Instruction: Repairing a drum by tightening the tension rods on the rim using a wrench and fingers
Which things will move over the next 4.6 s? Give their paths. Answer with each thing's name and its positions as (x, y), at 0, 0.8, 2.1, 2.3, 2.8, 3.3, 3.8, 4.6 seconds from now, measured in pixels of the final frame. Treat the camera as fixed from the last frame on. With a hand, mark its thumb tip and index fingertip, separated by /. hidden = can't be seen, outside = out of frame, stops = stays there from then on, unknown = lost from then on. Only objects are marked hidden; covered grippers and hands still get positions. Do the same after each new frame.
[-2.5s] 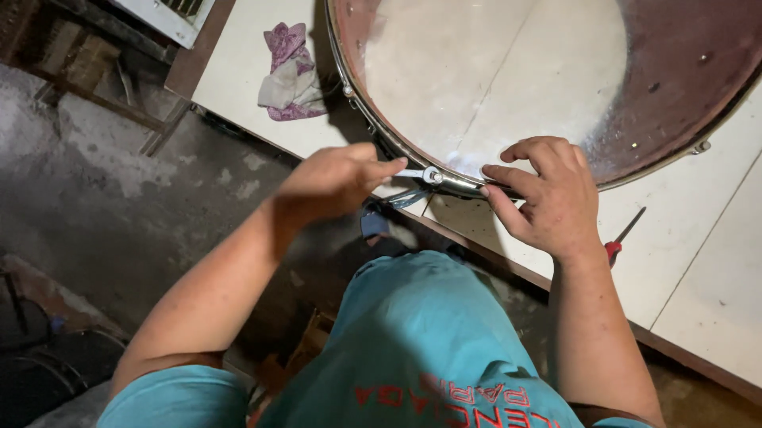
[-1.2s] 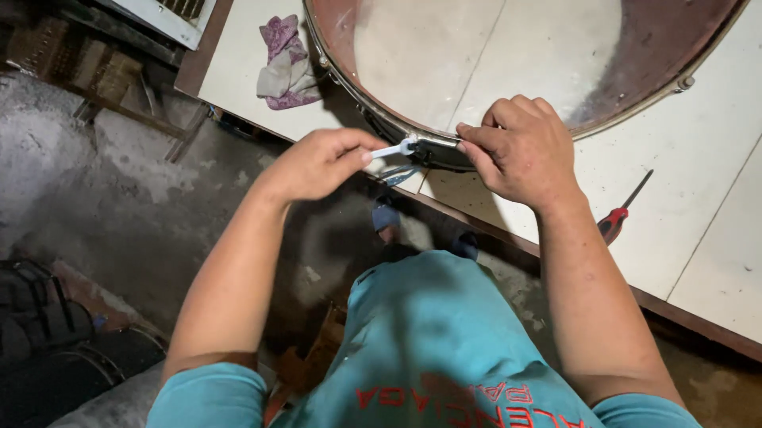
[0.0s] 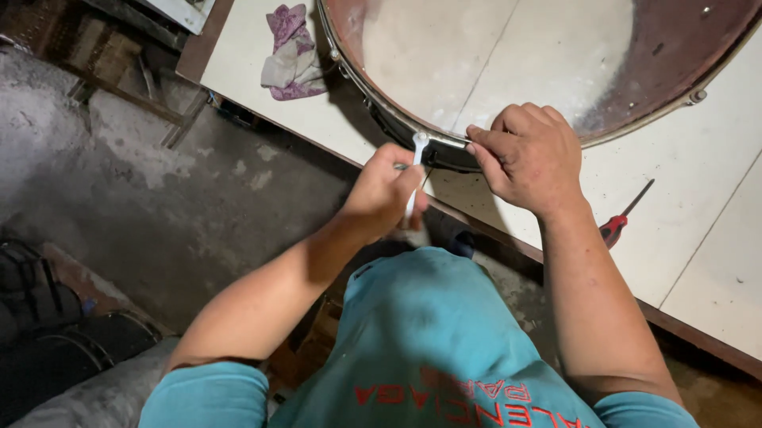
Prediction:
small silver wrench: (414, 178) (391, 147) (394, 142) (399, 147) (465, 173) (452, 190) (387, 141) (404, 152)
left hand: (419, 166)/(417, 158) (388, 150)/(398, 148) (390, 144)/(399, 146) (399, 149)/(406, 157) (449, 154)/(464, 157) (446, 171)/(458, 170) (383, 143)/(396, 136) (405, 155)/(411, 147)

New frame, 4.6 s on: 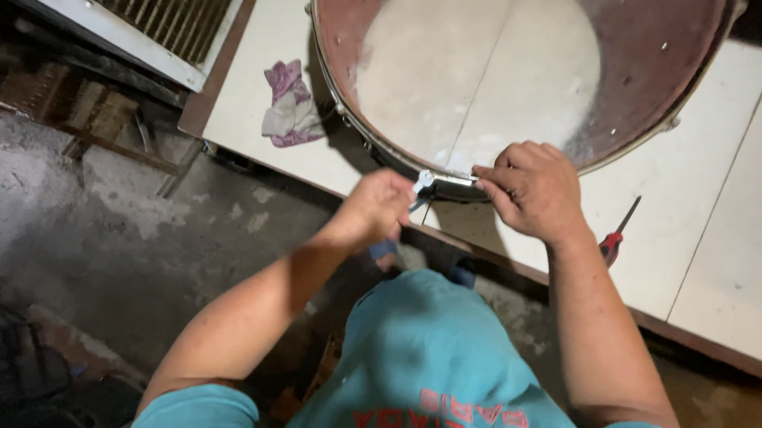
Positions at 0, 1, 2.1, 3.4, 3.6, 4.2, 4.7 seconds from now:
small silver wrench: (411, 194) (398, 182) (394, 194) (391, 206) (378, 169) (367, 115) (369, 116)
metal tension rod: (426, 177) (425, 175) (429, 177) (429, 177) (429, 177) (420, 160) (420, 160)
left hand: (413, 197)/(417, 189) (399, 186)/(408, 175) (396, 197)/(402, 183) (404, 205)/(400, 190) (393, 176)/(403, 163) (372, 139)/(383, 135) (372, 134)/(387, 136)
right hand: (478, 182)/(479, 176) (480, 178)/(484, 179) (480, 177)/(483, 177) (481, 183)/(483, 174) (461, 204)/(460, 191) (426, 183)/(433, 169) (422, 170)/(429, 171)

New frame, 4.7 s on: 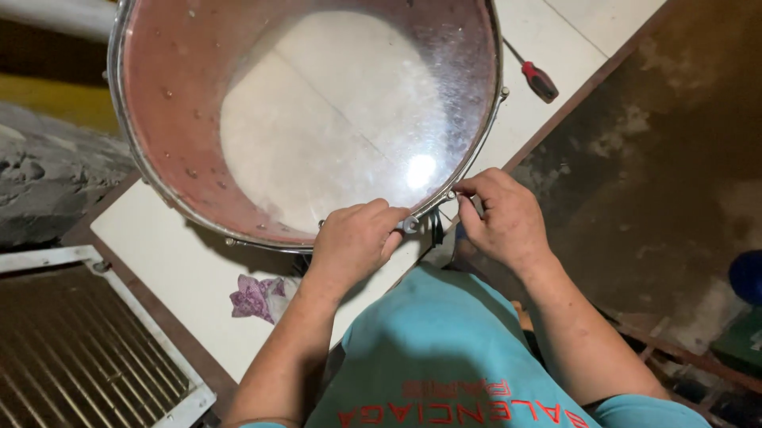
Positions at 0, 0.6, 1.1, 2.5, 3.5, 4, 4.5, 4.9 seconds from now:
left hand: (398, 229)/(406, 216) (396, 231)/(404, 217) (394, 230)/(400, 218) (390, 229)/(396, 219) (389, 228)/(392, 221) (389, 228)/(392, 221) (387, 225)/(389, 223) (386, 225)/(386, 225)

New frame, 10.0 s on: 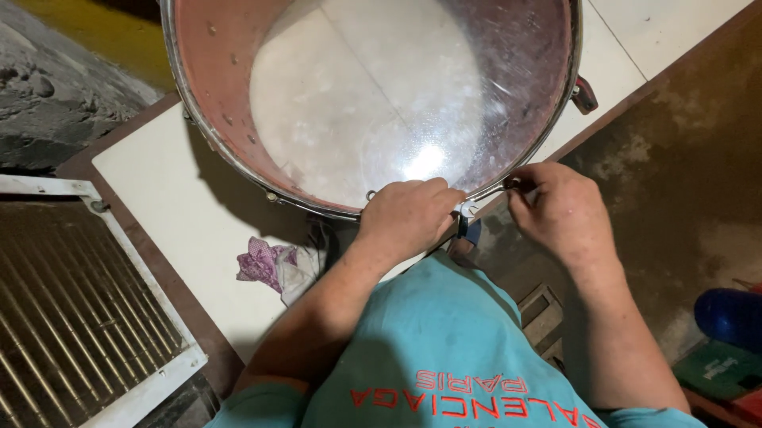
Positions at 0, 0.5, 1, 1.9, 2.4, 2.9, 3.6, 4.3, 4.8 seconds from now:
small silver wrench: (426, 206) (427, 206) (426, 205) (430, 205) (439, 205) (461, 203) (491, 152) (524, 165) (521, 212)
metal tension rod: (511, 183) (508, 184) (509, 183) (508, 184) (505, 184) (504, 182) (512, 193) (500, 190) (554, 221)
left hand: (447, 205)/(444, 210) (446, 204)/(442, 211) (446, 203)/(442, 211) (450, 211)/(445, 209) (451, 213)/(454, 204) (481, 212)/(491, 203) (515, 173)/(502, 180) (525, 179)/(503, 169) (546, 231)/(536, 223)
right hand: (507, 196)/(516, 176) (512, 192)/(519, 183) (508, 193)/(517, 177) (497, 197)/(506, 185) (501, 194)/(519, 181) (502, 192)/(523, 176) (500, 200)/(523, 179) (497, 195)/(508, 183) (555, 236)/(562, 222)

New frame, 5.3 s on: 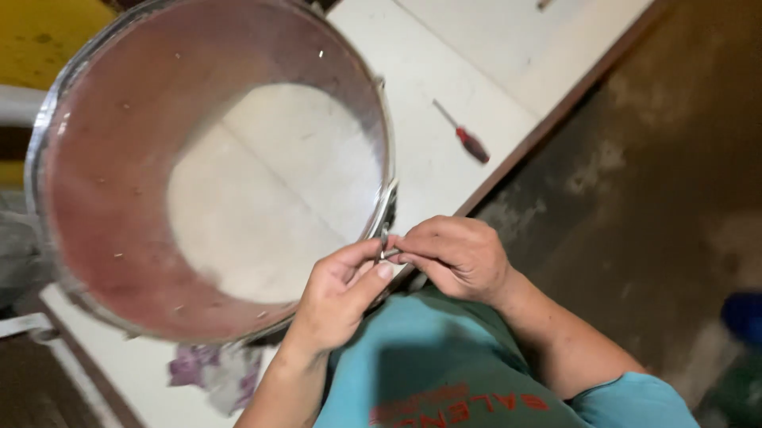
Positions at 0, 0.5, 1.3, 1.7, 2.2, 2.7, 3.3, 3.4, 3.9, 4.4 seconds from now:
small silver wrench: (383, 245) (480, 140) (480, 141) (457, 156) (420, 179) (422, 173) (423, 159) (421, 172) (419, 184) (416, 190)
metal tension rod: (392, 252) (497, 43) (485, 35) stops
metal tension rod: (380, 81) (380, 81) (380, 81) (380, 81) (396, 180) (393, 182) (384, 185) (385, 183) (382, 186) (374, 188)
left hand: (392, 266)/(394, 246) (500, 140)/(494, 142) (476, 136)/(462, 137) (483, 168)/(469, 163) (394, 214)/(383, 205) (376, 208)/(375, 198) (372, 203)/(369, 194) (372, 203)/(368, 193) (367, 201)/(366, 197) (360, 205)/(365, 200)
right hand: (403, 254)/(397, 244) (502, 45)/(499, 46) (492, 132)/(478, 133) (475, 151)/(456, 151) (452, 179)/(428, 171) (456, 171)/(424, 170) (459, 145)/(422, 153) (454, 164)/(423, 166) (453, 188)/(423, 182) (441, 197)/(419, 188)

